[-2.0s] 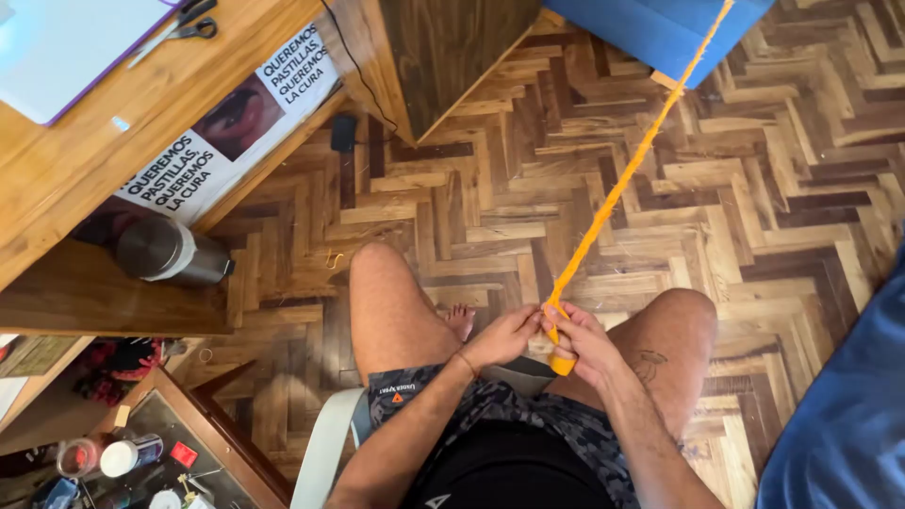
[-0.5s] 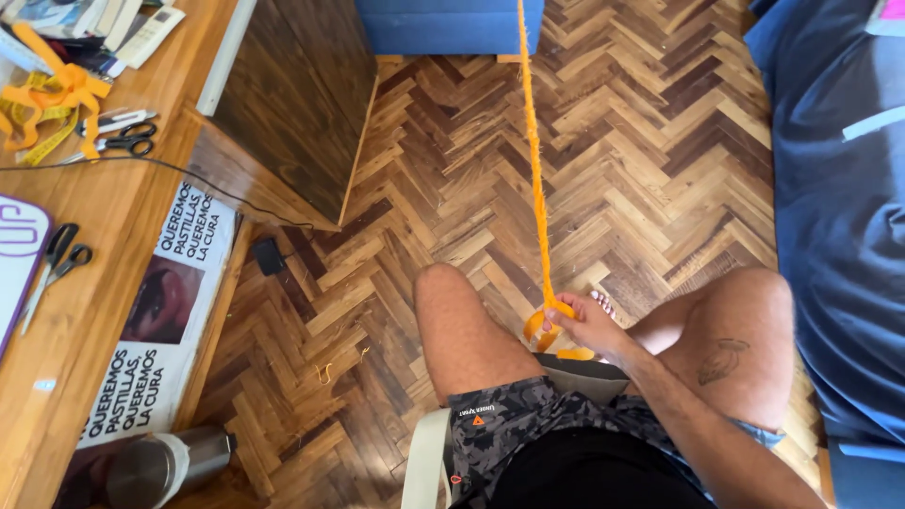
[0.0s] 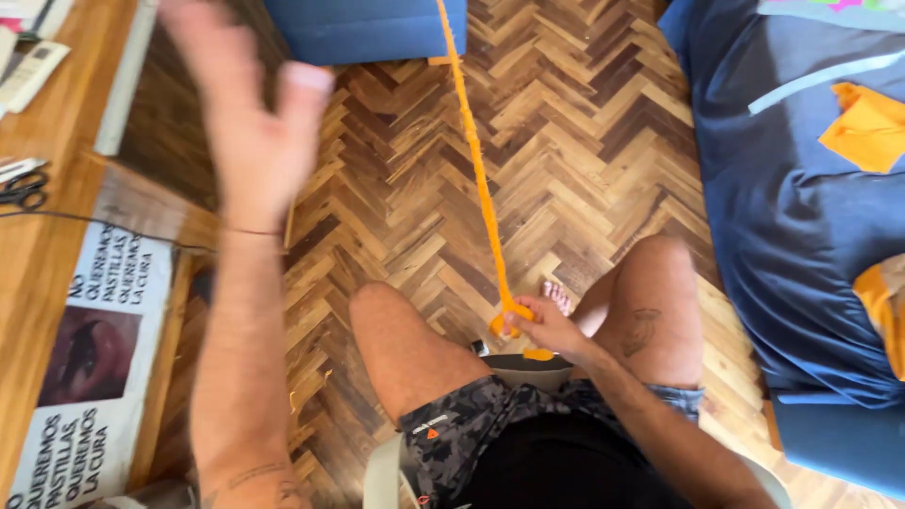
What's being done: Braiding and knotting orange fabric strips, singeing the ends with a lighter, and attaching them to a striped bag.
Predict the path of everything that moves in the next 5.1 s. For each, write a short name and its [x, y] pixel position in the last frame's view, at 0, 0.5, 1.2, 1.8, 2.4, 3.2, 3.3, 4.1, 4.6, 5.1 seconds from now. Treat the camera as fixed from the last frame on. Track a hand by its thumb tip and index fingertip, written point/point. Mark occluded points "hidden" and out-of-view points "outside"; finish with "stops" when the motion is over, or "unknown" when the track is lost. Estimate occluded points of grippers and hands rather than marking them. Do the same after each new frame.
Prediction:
braided orange fabric strips: [481, 184] [488, 201] [485, 233] [489, 245] [485, 247] [499, 249] [499, 251] [492, 254] [497, 265] [499, 261]
left hand: [303, 84]/[188, 33] [493, 279]/[507, 315] [489, 309]/[485, 294] [505, 312]/[496, 308] [504, 309]/[500, 314] [515, 318]/[509, 315] [512, 319]/[509, 317] [503, 331]/[493, 321] [524, 356]/[520, 361] [494, 339]/[484, 336]
right hand: [506, 316]/[504, 319] [498, 306]/[495, 298] [490, 317]/[490, 300] [500, 354]/[503, 370] [534, 350]/[545, 353] [530, 335]/[528, 334] [516, 353]/[518, 353] [513, 316]/[508, 317] [509, 323]/[510, 312] [508, 318]/[509, 308]

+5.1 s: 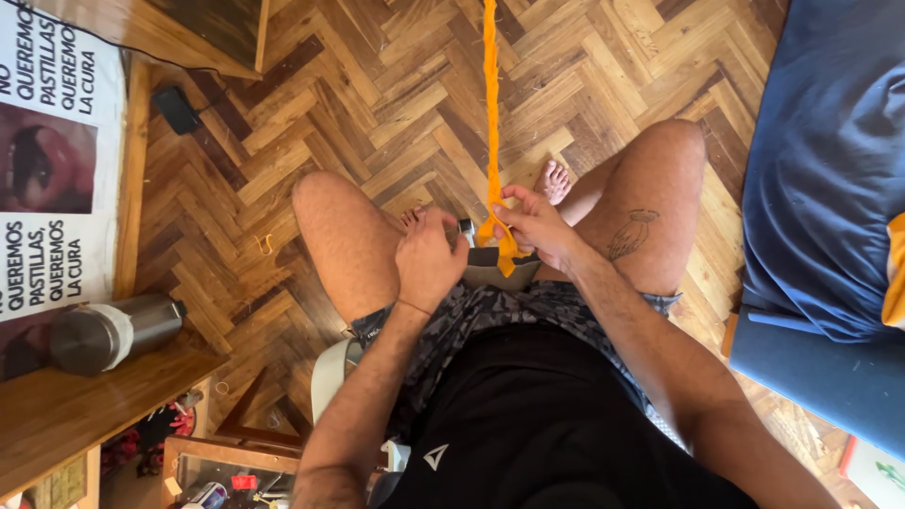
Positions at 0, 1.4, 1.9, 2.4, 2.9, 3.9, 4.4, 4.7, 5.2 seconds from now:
braided orange fabric strips: [492, 141] [489, 148] [491, 154] [485, 159] [490, 146] [478, 147] [481, 137] [484, 146] [475, 147]
left hand: [468, 233]/[459, 227] [489, 194]/[491, 191] [494, 194]/[495, 197] [491, 190]/[492, 189] [494, 190]/[493, 189] [482, 193]/[482, 195] [494, 191]/[496, 195] [489, 188]/[487, 190] [473, 198]/[475, 198]
right hand: [490, 211]/[493, 199] [498, 242]/[500, 240] [526, 236]/[523, 235] [515, 244]/[509, 244] [524, 235]/[528, 231] [490, 241]/[489, 250] [485, 235]/[495, 243] [487, 244]/[487, 257] [489, 275]/[494, 281]

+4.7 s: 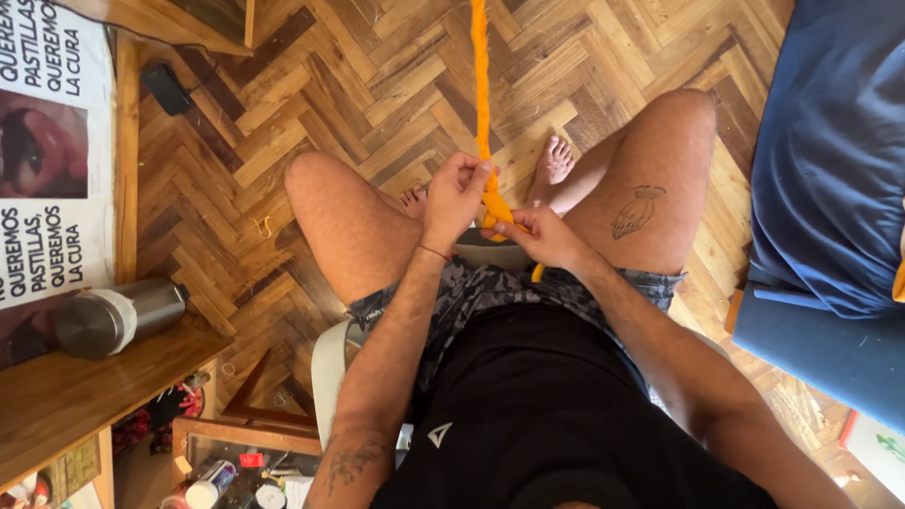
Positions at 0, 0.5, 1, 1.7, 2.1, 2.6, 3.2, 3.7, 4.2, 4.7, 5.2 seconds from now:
braided orange fabric strips: [484, 120] [474, 121] [478, 130] [505, 137] [488, 128] [486, 130] [490, 147] [488, 154] [490, 168] [494, 171] [502, 166]
left hand: [490, 164]/[488, 167] [473, 175]/[475, 175] [479, 174]/[476, 175] [502, 173]/[500, 171] [491, 173]/[492, 174] [491, 173]/[490, 175] [489, 228]/[490, 238] [488, 249]/[482, 253] [495, 262]/[491, 271] [495, 254]/[498, 259] [496, 259]/[492, 263]
right hand: [488, 223]/[488, 236] [490, 254]/[496, 260] [510, 248]/[513, 248] [494, 248]/[487, 251] [502, 229]/[507, 232] [490, 235]/[497, 234] [490, 249]/[495, 268] [489, 260]/[490, 254] [517, 248]/[505, 237] [510, 302]/[510, 301] [521, 300]/[520, 300]

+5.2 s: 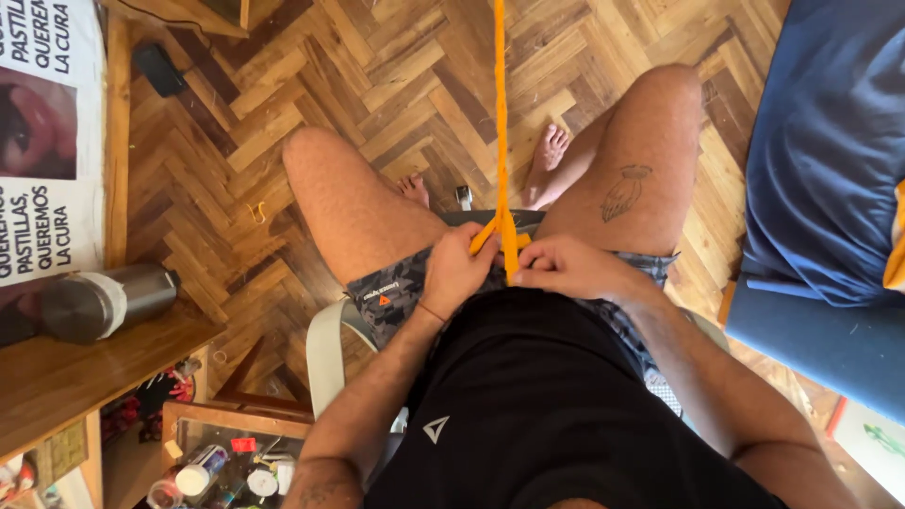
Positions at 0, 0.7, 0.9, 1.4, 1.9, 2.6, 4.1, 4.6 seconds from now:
braided orange fabric strips: [502, 141] [489, 144] [486, 148] [476, 149] [492, 148] [484, 148] [489, 159] [483, 162]
left hand: [494, 237]/[489, 242] [484, 236]/[485, 235] [478, 241]/[474, 234] [481, 251]/[468, 269] [456, 235]/[446, 231] [495, 232]/[486, 234] [477, 235]/[481, 240] [495, 257]/[495, 271]
right hand: [519, 276]/[518, 277] [484, 225]/[472, 218] [484, 231]/[485, 237] [470, 223]/[474, 222] [491, 222]/[488, 224] [502, 232]/[502, 235] [483, 244]/[489, 234] [483, 237]/[493, 231]

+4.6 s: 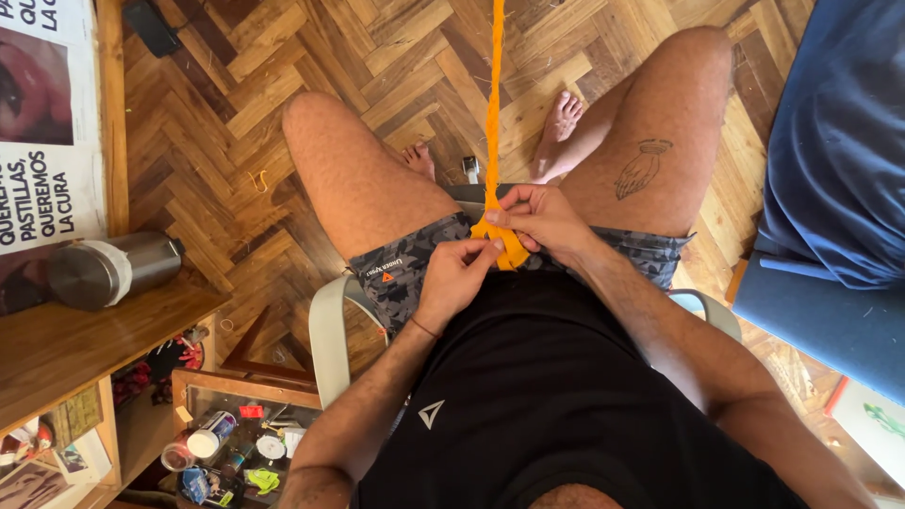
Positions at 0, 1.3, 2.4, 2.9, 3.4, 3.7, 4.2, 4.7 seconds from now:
braided orange fabric strips: [492, 139] [492, 138] [496, 147] [494, 147] [494, 144] [486, 134] [501, 21] outside
left hand: [502, 240]/[502, 254] [508, 234]/[498, 246] [482, 229]/[491, 244] [487, 229]/[477, 221] [476, 243]/[475, 237] [482, 252]/[481, 237] [467, 127]/[472, 74] outside
right hand: [490, 218]/[501, 211] [507, 226]/[504, 224] [503, 247]/[502, 211] [500, 237]/[494, 228] [490, 220]/[490, 218] [479, 218]/[484, 214] [494, 222]/[504, 229] [604, 33]/[621, 68]

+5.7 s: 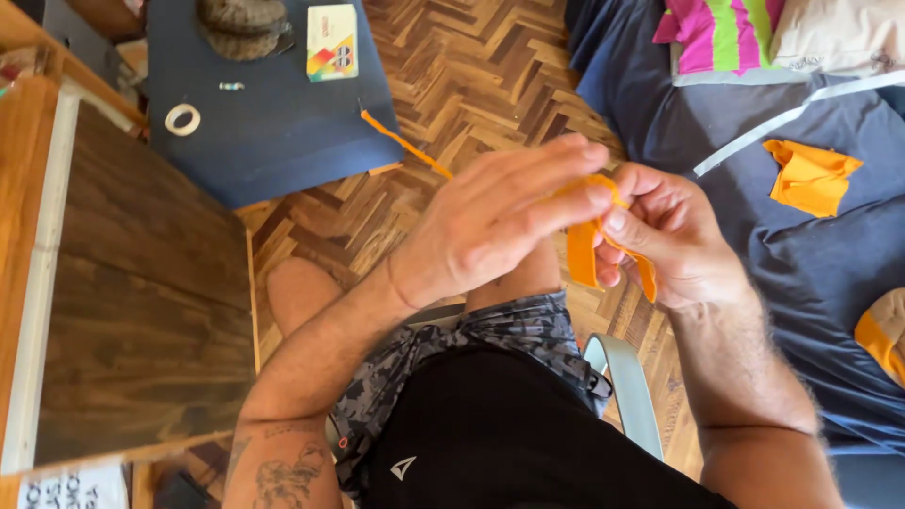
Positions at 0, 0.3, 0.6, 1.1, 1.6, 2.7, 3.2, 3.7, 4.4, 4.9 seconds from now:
braided orange fabric strips: [447, 174] [401, 144] [382, 127] [387, 112] [370, 131] [385, 133] [389, 140] [376, 148] [383, 154] [380, 167]
left hand: [562, 210]/[588, 193] [522, 188]/[539, 166] [489, 161]/[498, 133] [451, 138]/[456, 121] [424, 140]/[424, 129] [437, 166]/[436, 158] [439, 177]/[441, 168] [445, 174]/[443, 167] [437, 183]/[442, 180] [458, 193]/[460, 192]
right hand: [607, 214]/[612, 224] [544, 169]/[548, 182] [499, 157]/[486, 160] [469, 142]/[460, 128] [465, 141]/[468, 111] [453, 130]/[440, 107] [452, 145]/[444, 144] [439, 173]/[430, 148] [455, 175]/[450, 168] [453, 184]/[441, 182]

